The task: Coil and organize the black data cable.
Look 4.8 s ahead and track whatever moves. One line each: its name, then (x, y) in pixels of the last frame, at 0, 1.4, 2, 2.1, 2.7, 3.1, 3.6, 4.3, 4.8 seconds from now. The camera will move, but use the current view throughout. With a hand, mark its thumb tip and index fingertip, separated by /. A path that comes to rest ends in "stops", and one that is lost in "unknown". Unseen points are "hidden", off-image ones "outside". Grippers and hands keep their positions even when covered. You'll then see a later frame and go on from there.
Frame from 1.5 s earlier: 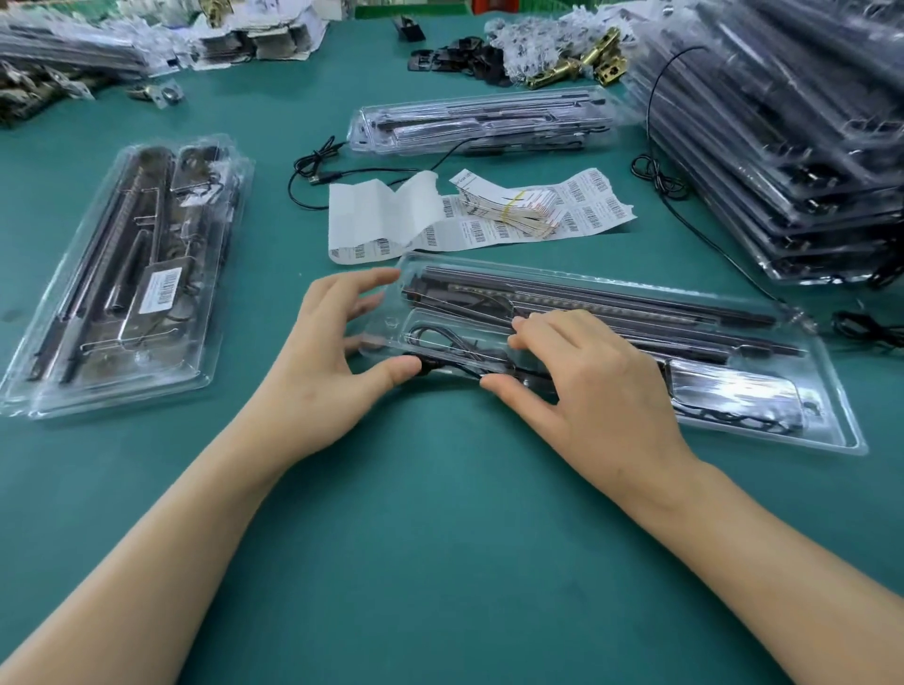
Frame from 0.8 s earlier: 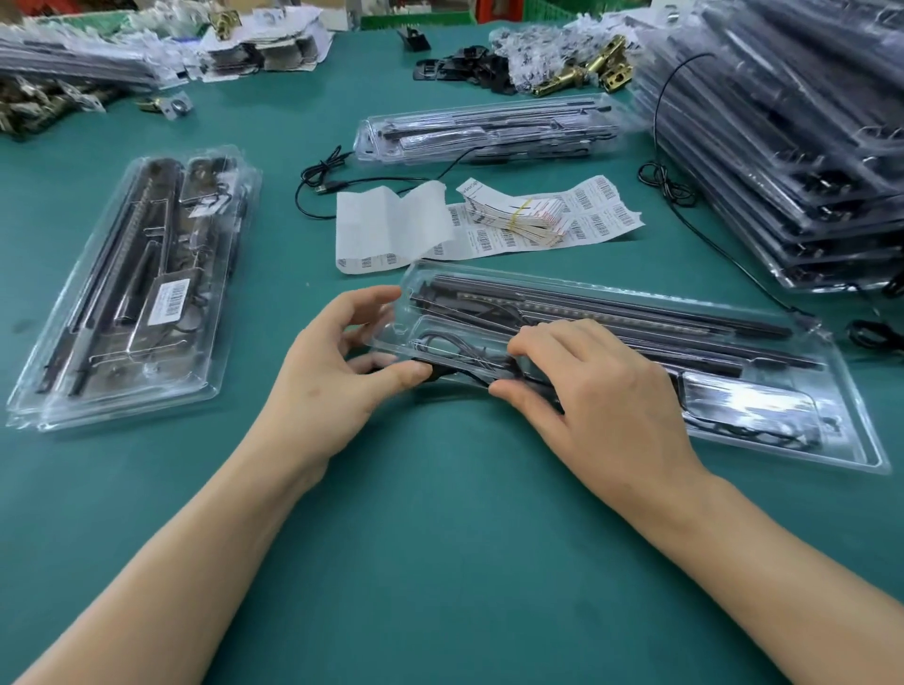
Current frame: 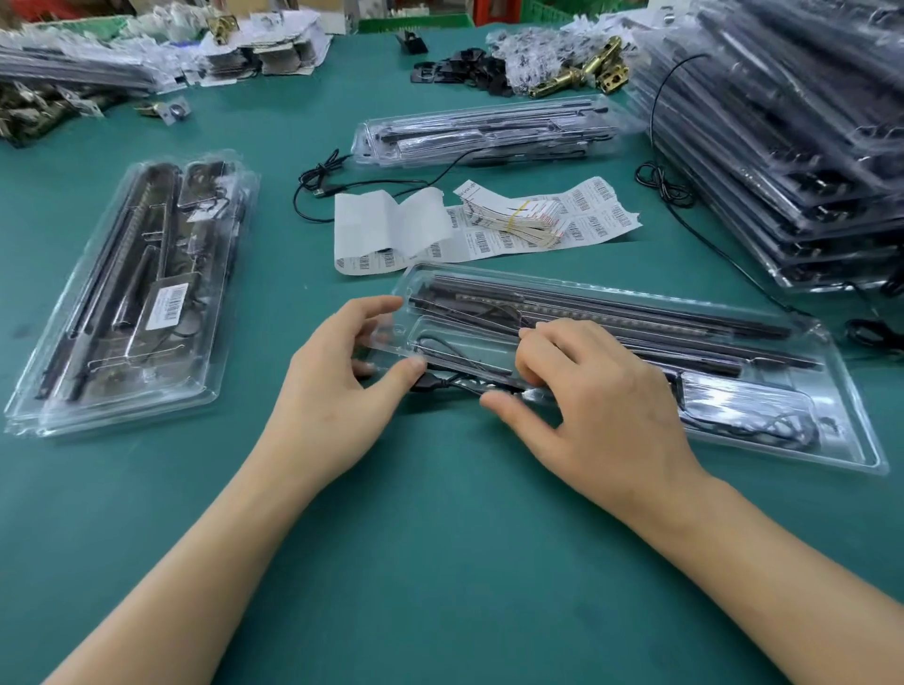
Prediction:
clear plastic blister package with black lamp parts: (619, 364) (619, 363) (620, 362) (621, 361) (620, 363) (619, 362) (609, 361) (601, 346) (597, 345)
left hand: (419, 357)/(404, 299) (431, 373)/(413, 376) (422, 357)/(400, 377) (417, 353)/(397, 377) (440, 366)/(438, 359) (429, 365)/(436, 376) (422, 384)/(437, 390) (460, 370)/(442, 384) (422, 387)/(453, 387)
right hand: (492, 390)/(538, 386) (507, 390)/(542, 387) (508, 383)/(544, 386) (508, 386)/(545, 387) (509, 385)/(522, 371) (509, 391)/(515, 373) (503, 397)/(518, 381) (537, 391)/(523, 392) (505, 376)/(478, 357)

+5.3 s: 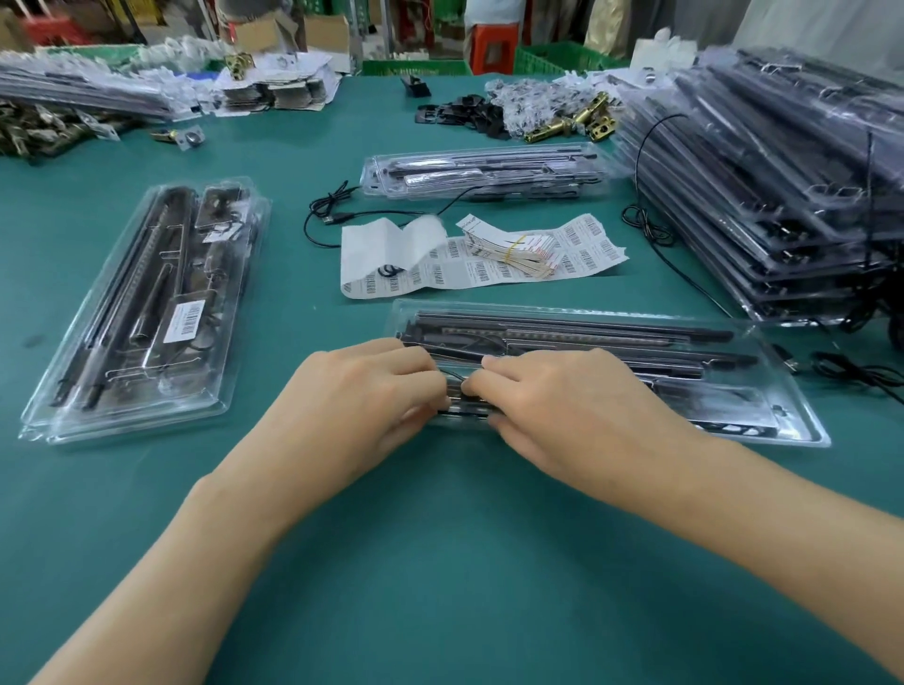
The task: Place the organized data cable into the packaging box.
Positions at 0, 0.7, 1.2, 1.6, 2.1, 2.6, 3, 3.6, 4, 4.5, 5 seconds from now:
white barcode label sheet: (459, 264) (449, 260) (447, 258) (442, 257) (382, 266) (441, 263) (459, 263) (467, 274) (463, 267) stops
rubber-banded bundle of white cards: (507, 250) (507, 250) (507, 250) (507, 250) (507, 250) (485, 235) (512, 242) (521, 254) (526, 255) (519, 256) (527, 260)
left hand: (434, 398)/(428, 409) (379, 300)/(383, 276) (328, 248)/(324, 232) (309, 266)/(304, 280) (296, 267)/(297, 265) (298, 263)/(296, 268) (396, 231)/(391, 187) (523, 268)/(535, 242) (521, 268)/(534, 240) (518, 273)/(529, 240) (516, 273)/(524, 242)
right hand: (492, 411)/(483, 396) (467, 277)/(466, 295) (456, 275)/(459, 300) (456, 276)/(456, 295) (400, 273)/(395, 279) (483, 260)/(504, 229) (528, 281)/(538, 236) (534, 252)/(537, 255) (545, 249)/(547, 261) (531, 244)/(533, 258) (644, 237)/(634, 256)

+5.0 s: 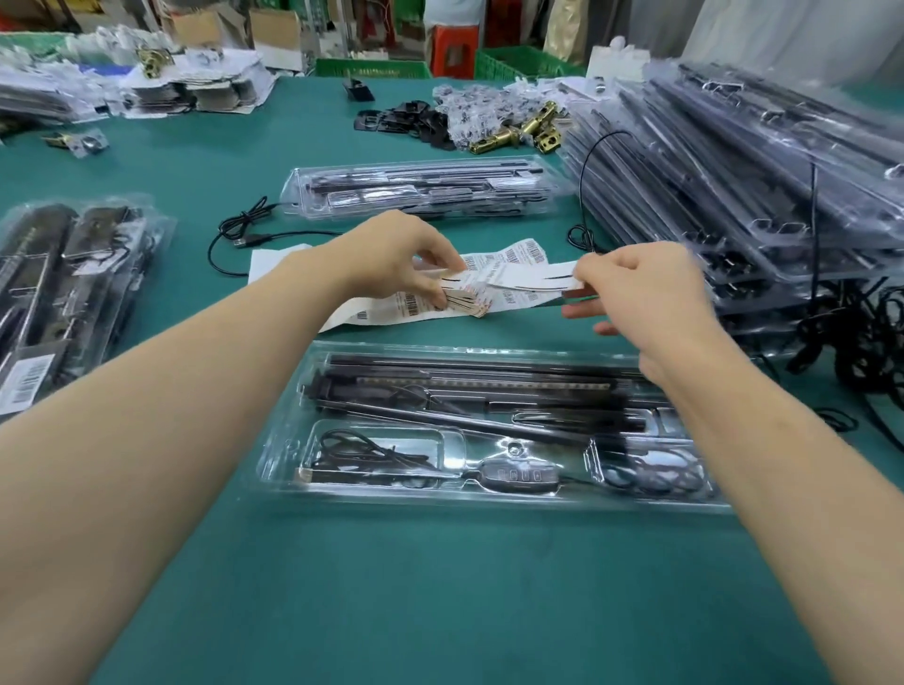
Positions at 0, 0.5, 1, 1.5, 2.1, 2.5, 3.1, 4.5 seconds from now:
rubber-banded bundle of white cards: (462, 290) (436, 284) stops
white printed grow light card: (534, 277) (505, 387) (402, 447) (404, 492) (303, 539) (296, 535) (309, 537) (450, 578)
left hand: (449, 305)/(459, 269) (480, 434)/(496, 361) (381, 502)/(379, 407) (315, 555)/(335, 437) (297, 496)/(305, 462) (287, 488)/(301, 465) (297, 498)/(286, 470) (319, 558)/(301, 468)
right hand: (581, 270)/(571, 291) (569, 372)/(583, 385) (483, 424)/(484, 432) (437, 499)/(417, 530) (346, 522)/(328, 553) (343, 512)/(314, 528) (355, 522)/(326, 542) (482, 524)/(492, 564)

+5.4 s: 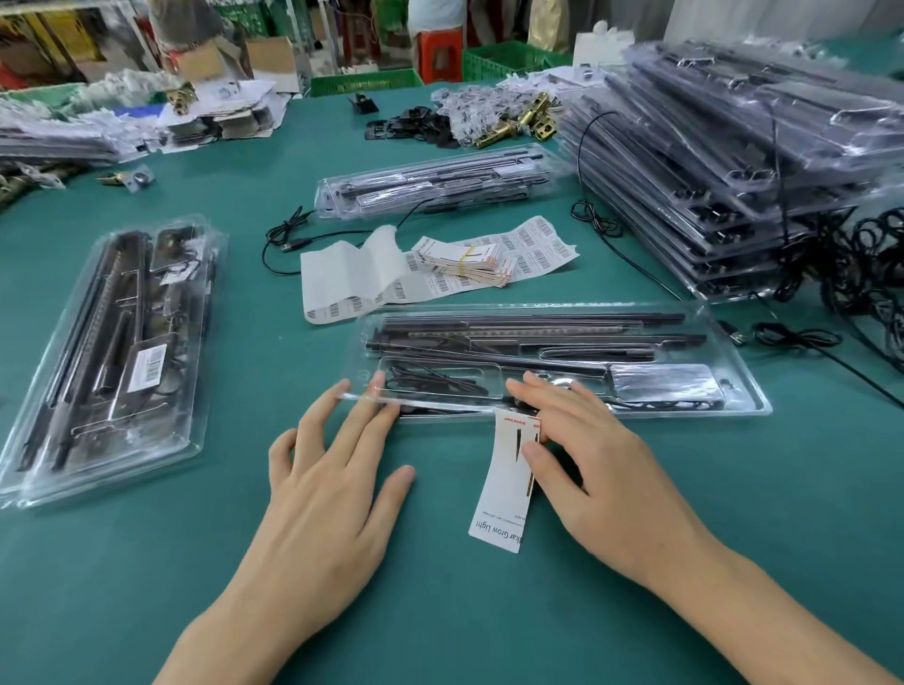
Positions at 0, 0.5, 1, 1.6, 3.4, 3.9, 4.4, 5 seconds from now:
coiled black data cable: (435, 383) (437, 389) (448, 387) (438, 385) hidden (403, 388) (398, 380) (433, 379)
white printed grow light card: (506, 480) (507, 478) (509, 478) (457, 511) (422, 418) (417, 404) (423, 404) (409, 410)
left hand: (408, 467)/(401, 412) (399, 475)/(383, 421) (435, 477)/(434, 394) (437, 474)/(440, 407) unknown
right hand: (525, 439)/(545, 469) (527, 437)/(545, 464) (530, 437)/(544, 459) (494, 470)/(513, 511) (453, 413)/(429, 428) (424, 433)/(410, 415) (448, 447)/(466, 366) (458, 422)/(473, 354)

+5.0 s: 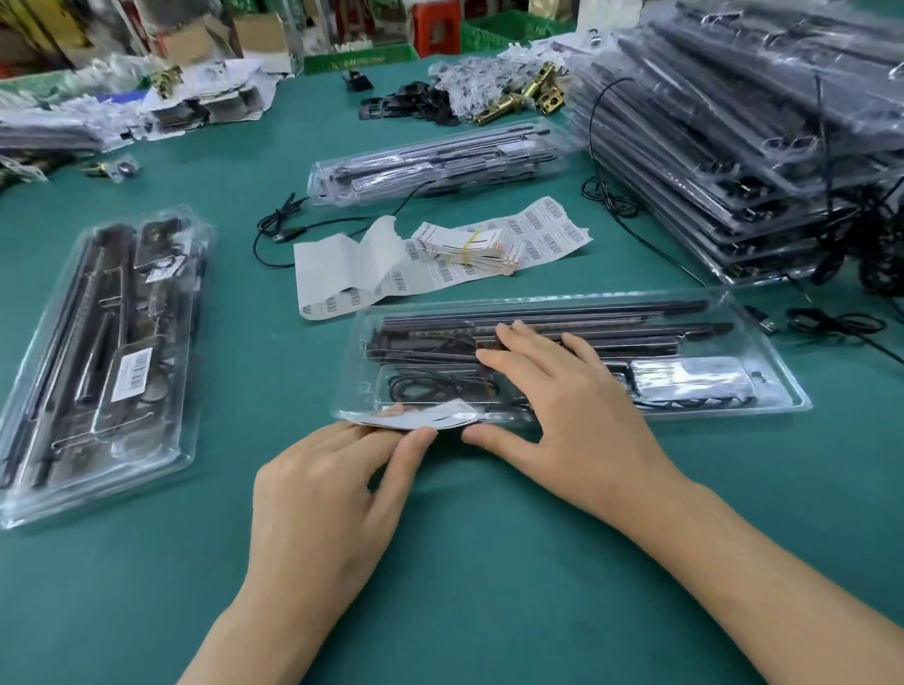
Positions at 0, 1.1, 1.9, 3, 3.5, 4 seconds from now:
clear plastic blister package with black lamp parts: (565, 356) (534, 362) (550, 365) (519, 384) (515, 388) (514, 392)
coiled black data cable: (438, 388) (430, 388) (455, 410) (501, 442) (482, 466) hidden
white printed grow light card: (412, 417) (415, 429) (456, 464) (545, 483) (533, 469) (522, 459)
left hand: (413, 421)/(399, 468) (389, 492)/(433, 469) (443, 456)/(451, 376) (473, 500)/(458, 467) (464, 497)/(458, 459) (458, 494)/(459, 456)
right hand: (466, 427)/(480, 351) (439, 431)/(427, 450) (483, 447)/(474, 468) (537, 475)/(531, 483) (548, 449)/(549, 476) (544, 448)/(554, 469)

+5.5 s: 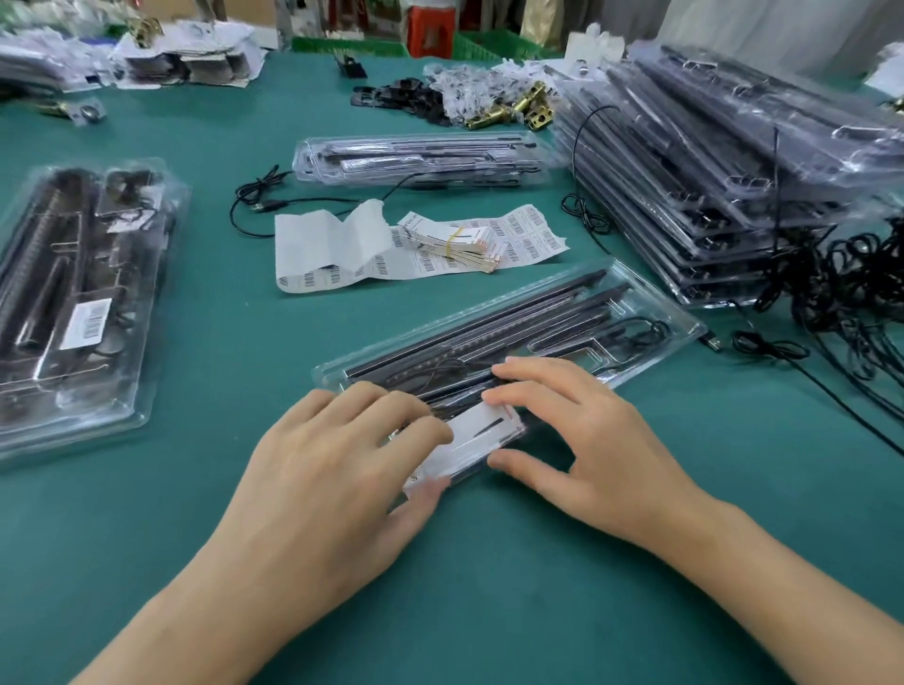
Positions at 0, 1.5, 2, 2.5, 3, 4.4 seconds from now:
clear plastic blister package with black lamp parts: (511, 360) (523, 349) (523, 349) (526, 352) (534, 352) (524, 357)
white printed grow light card: (463, 442) (455, 416) (452, 414) (436, 425) (434, 428) (430, 429)
left hand: (428, 474)/(429, 449) (423, 427)/(441, 408) (397, 408)/(435, 395) (415, 490)/(409, 449) (381, 519)/(371, 483) (325, 497)/(348, 451)
right hand: (495, 450)/(491, 398) (478, 428)/(461, 375) (490, 411)/(473, 378) (495, 431)/(480, 408) (488, 443)/(481, 434) (462, 438)/(459, 409)

